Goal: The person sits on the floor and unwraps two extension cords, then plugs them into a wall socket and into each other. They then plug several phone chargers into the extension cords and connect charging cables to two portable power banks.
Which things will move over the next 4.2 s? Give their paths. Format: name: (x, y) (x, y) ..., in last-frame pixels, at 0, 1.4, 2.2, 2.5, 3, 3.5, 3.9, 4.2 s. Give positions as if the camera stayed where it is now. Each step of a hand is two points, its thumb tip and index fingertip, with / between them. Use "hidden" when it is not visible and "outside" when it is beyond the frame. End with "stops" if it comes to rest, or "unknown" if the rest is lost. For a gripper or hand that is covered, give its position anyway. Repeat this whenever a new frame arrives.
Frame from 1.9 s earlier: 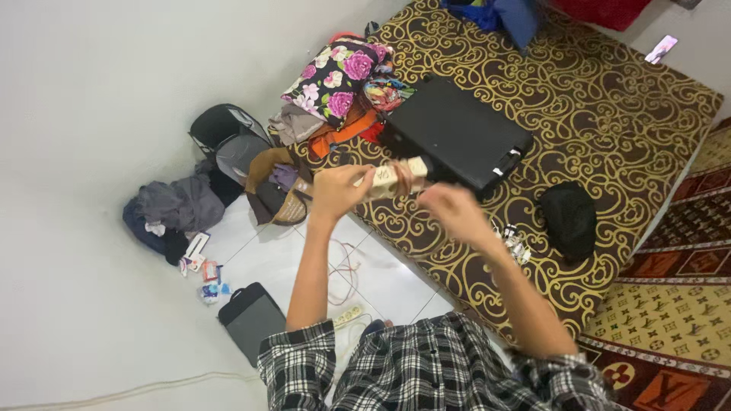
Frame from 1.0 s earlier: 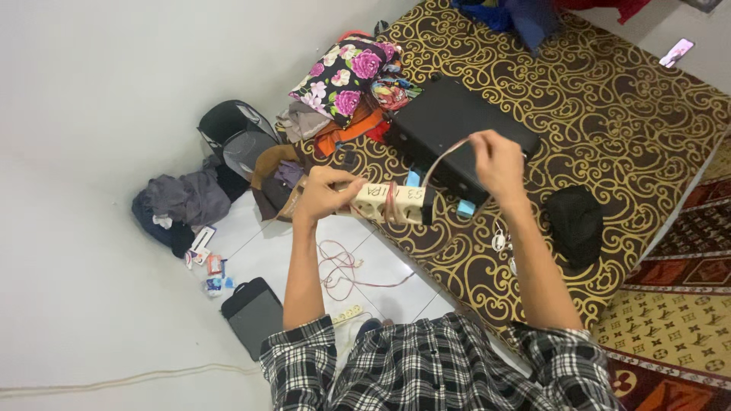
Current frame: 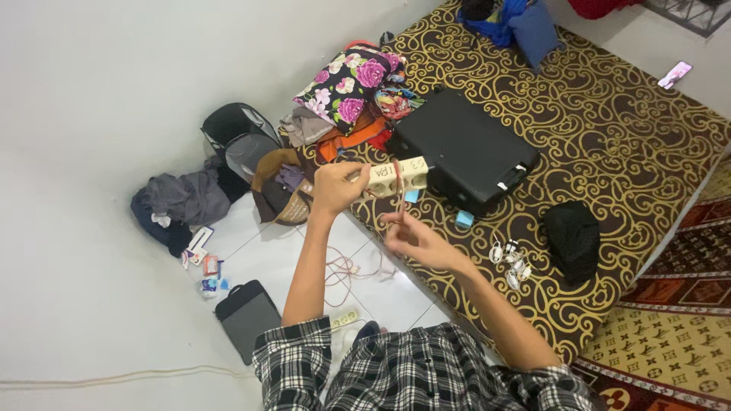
three-socket cream power strip with red cord: (392, 177) (412, 186) (427, 249) (421, 226) (395, 198) (399, 192) (404, 121) (412, 124)
left hand: (370, 168)/(367, 169) (392, 171)/(391, 173) (408, 248)/(419, 228) (410, 215)/(400, 155) (394, 208)/(392, 188) (378, 199)/(383, 179) (380, 93)/(357, 80) (407, 88)/(386, 80)
right hand: (398, 240)/(388, 218) (424, 203)/(420, 198) (456, 180)/(458, 178) (472, 165)/(470, 169) (511, 159)/(510, 163) (540, 158)/(538, 162) (482, 211)/(481, 216) (447, 240)/(443, 245)

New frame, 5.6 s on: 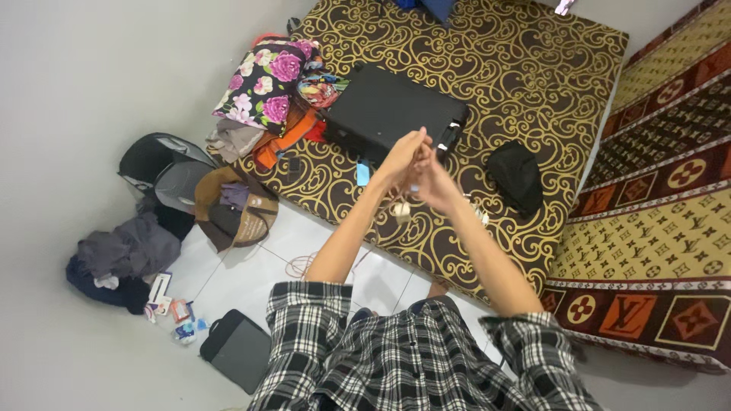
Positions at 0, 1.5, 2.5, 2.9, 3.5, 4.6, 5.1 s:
three-socket cream power strip with red cord: (401, 210) (412, 236) stops
left hand: (420, 130)/(430, 144) (445, 165)/(450, 181) (440, 168)/(446, 181) (430, 160)/(439, 166) (419, 148)/(432, 158) (405, 172)/(410, 183) (374, 178)/(378, 187)
right hand: (434, 148)/(404, 157) (485, 141)/(462, 143) (447, 176)/(437, 195) (443, 178)/(419, 182) (418, 183)/(407, 197) (460, 125)/(433, 130) (467, 101)/(450, 104)

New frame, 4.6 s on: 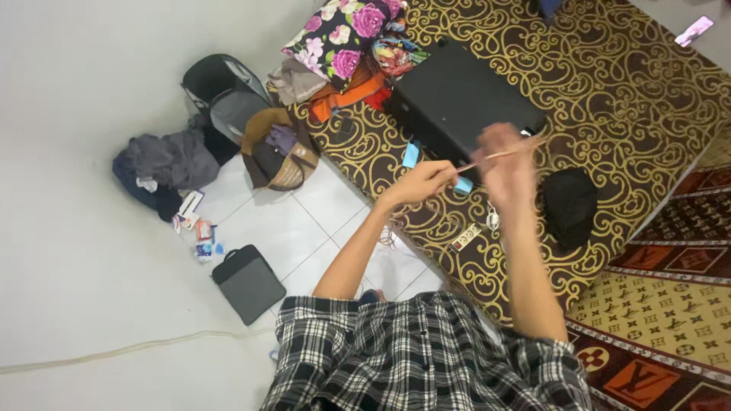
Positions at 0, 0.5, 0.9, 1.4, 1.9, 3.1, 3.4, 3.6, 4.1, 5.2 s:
left hand: (451, 173)/(452, 186) (417, 170)/(418, 180) (409, 175)/(408, 176) (357, 146)/(358, 158) (363, 81)/(360, 85) (426, 107)/(420, 110) (375, 130)/(369, 133) (358, 145)/(353, 146) (316, 136)/(307, 142) (292, 190)/(277, 171)
right hand: (526, 142)/(495, 140) (543, 120)/(524, 118) (484, 100)/(463, 113) (690, 53)/(670, 50) (641, 62)/(605, 57) (438, 115)/(438, 99) (547, 33)/(539, 40) (596, 16)/(585, 25) (640, 0)/(623, 5) (305, 173)/(303, 171)

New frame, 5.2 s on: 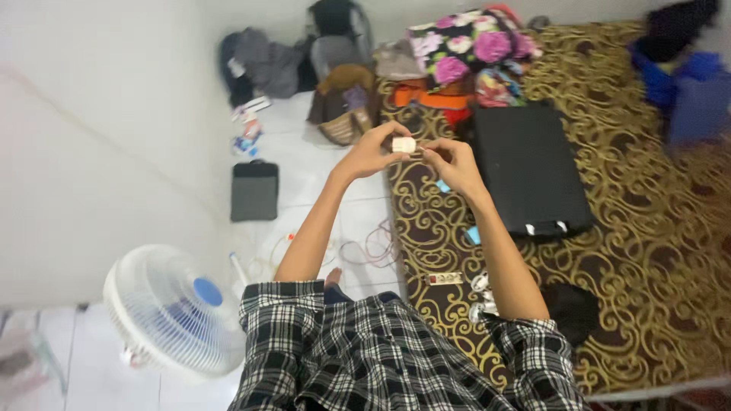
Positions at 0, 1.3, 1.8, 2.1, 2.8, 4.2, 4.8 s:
left hand: (408, 158)/(406, 135) (288, 244)/(289, 239) (290, 247)/(280, 237) (290, 246)/(277, 236) (277, 243)/(271, 240) (346, 202)/(345, 194) (370, 222)/(375, 221)
right hand: (423, 153)/(421, 151) (312, 238)/(309, 231) (301, 245)/(302, 245) (303, 246)/(301, 244) (299, 246)/(293, 234) (455, 251)/(453, 249) (410, 229)/(412, 227)

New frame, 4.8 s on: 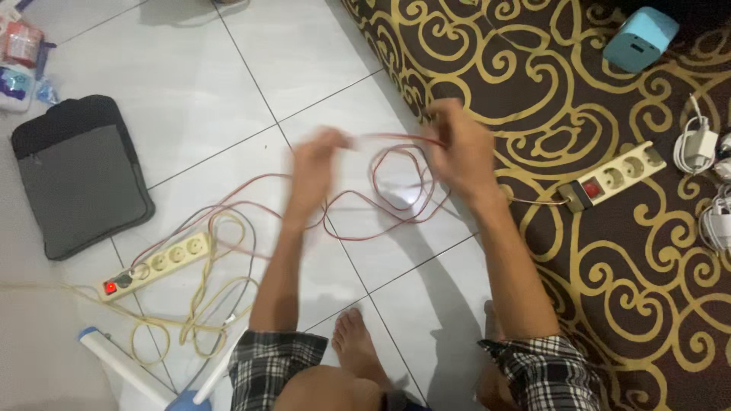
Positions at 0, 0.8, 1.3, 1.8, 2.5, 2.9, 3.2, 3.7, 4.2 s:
three-socket cream power strip with red cord: (613, 176) (613, 176) (613, 176) (613, 176) (613, 176) (613, 176) (611, 160) (680, 103) (407, 130)
left hand: (322, 151)/(333, 143) (241, 144)/(242, 144) (317, 173)/(301, 155) (214, 168)/(170, 152) (150, 178)/(153, 184) (305, 162)/(279, 146) (410, 200)/(403, 181) (290, 197)/(294, 184) (261, 206)/(245, 204)
right hand: (434, 127)/(436, 117) (395, 151)/(393, 136) (359, 165)/(354, 155) (413, 123)/(407, 121) (479, 159)/(489, 160) (564, 146)/(606, 127) (569, 161)/(646, 148) (616, 130)/(703, 108) (400, 163)/(417, 122)

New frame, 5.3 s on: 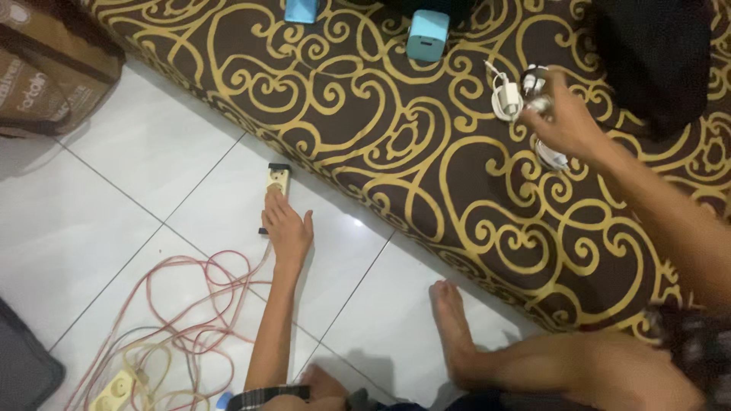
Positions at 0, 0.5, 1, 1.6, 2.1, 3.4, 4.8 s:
three-socket cream power strip with red cord: (275, 196) (315, 167) stops
cream charger with coiled white cable: (507, 98) (507, 98) (507, 98) (507, 98) (482, 91) (506, 97) (341, 120)
white charger with coiled yellow cable: (580, 127) (580, 127) (571, 115) (571, 116) (601, 102) (630, 92) (630, 92)
white charger with wrapped white cable: (553, 155) (553, 155) (553, 155) (553, 155) (553, 155) (528, 127) (549, 140)
left hand: (312, 213)/(275, 188) (394, 171)/(396, 139) (502, 154)/(502, 126) (499, 118)/(476, 92) (484, 107)/(474, 93) (507, 125)/(485, 96) (329, 106)/(335, 98)
right hand: (516, 119)/(536, 78) (511, 140)/(538, 119) (547, 127)/(556, 121) (542, 136)/(553, 113) (555, 127)/(565, 110) (519, 142)/(524, 127) (395, 104)/(396, 94)

